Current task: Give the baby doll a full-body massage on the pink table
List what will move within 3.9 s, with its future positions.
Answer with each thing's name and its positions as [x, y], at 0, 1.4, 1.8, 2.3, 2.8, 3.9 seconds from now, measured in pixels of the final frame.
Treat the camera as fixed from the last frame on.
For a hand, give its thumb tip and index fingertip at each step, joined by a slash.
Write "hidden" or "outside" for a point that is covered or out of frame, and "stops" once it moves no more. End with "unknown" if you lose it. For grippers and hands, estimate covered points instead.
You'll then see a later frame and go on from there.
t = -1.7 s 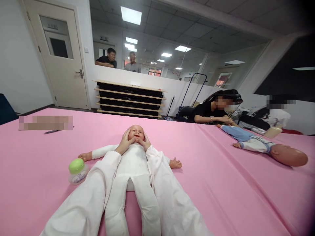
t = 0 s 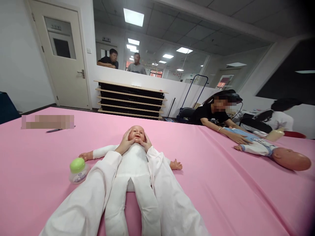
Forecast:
small clear bottle with green cap: [79, 170] [111, 180] [100, 175] [79, 168] stops
left hand: [135, 138]/[132, 129] [104, 180]/[120, 176] [99, 178]/[109, 167] [103, 182]/[99, 163] outside/[152, 196] [127, 163]/[133, 154]
right hand: [139, 140]/[143, 132] [122, 159]/[103, 166] [125, 161]/[103, 166] [121, 160]/[100, 163] [105, 172]/[104, 155] [137, 167]/[134, 155]

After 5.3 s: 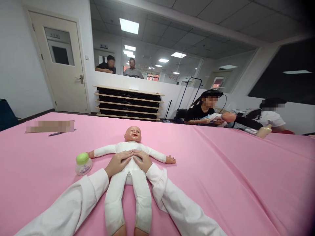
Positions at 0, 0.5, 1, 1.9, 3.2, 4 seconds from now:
left hand: [131, 158]/[135, 154] [127, 153]/[129, 146] [132, 156]/[137, 150] [120, 148]/[121, 139] [131, 170]/[134, 158] [128, 167]/[131, 156]
right hand: [134, 157]/[130, 154] [136, 156]/[136, 147] [134, 153]/[131, 146] [148, 149]/[148, 141] [128, 176]/[129, 156] [134, 169]/[132, 157]

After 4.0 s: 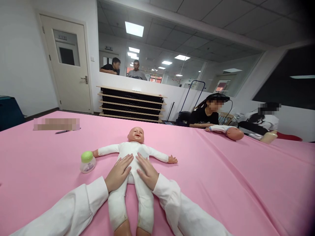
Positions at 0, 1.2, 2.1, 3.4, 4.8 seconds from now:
left hand: [131, 167]/[134, 157] [122, 216]/[133, 212] [128, 152]/[124, 146] [137, 152]/[140, 146] [117, 149]/[118, 143]
right hand: [138, 170]/[135, 157] [143, 197]/[136, 188] [140, 154]/[146, 150] unknown

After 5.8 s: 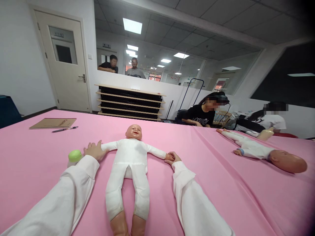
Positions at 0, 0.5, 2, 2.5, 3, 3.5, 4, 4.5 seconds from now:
left hand: [108, 149]/[101, 142] [105, 143]/[105, 134] [107, 168]/[114, 163] [118, 128]/[114, 121] [122, 133]/[121, 132] [116, 138]/[118, 127] [107, 166]/[116, 161] [121, 130]/[120, 125]
right hand: [165, 160]/[168, 154] [167, 143]/[173, 139] [157, 169]/[150, 164] [152, 130]/[155, 125] [146, 132]/[147, 132] [151, 144]/[153, 134] [153, 167]/[147, 161] [148, 130]/[149, 129]

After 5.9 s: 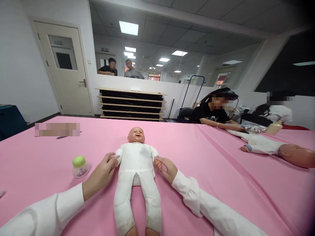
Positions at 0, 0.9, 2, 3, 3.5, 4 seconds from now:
left hand: [115, 164]/[121, 156] [125, 140]/[124, 135] [115, 165]/[122, 160] [126, 139]/[124, 133] [112, 140]/[106, 138] [119, 139]/[107, 133]
right hand: [157, 165]/[154, 158] [147, 136]/[148, 135] unknown

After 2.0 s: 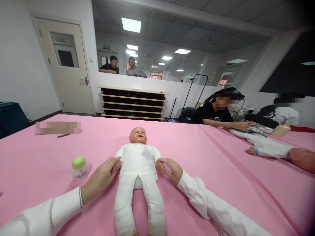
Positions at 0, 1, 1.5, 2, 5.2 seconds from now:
left hand: [116, 167]/[123, 162] [127, 139]/[125, 132] [113, 140]/[106, 137] [119, 140]/[108, 133] [123, 141]/[114, 133]

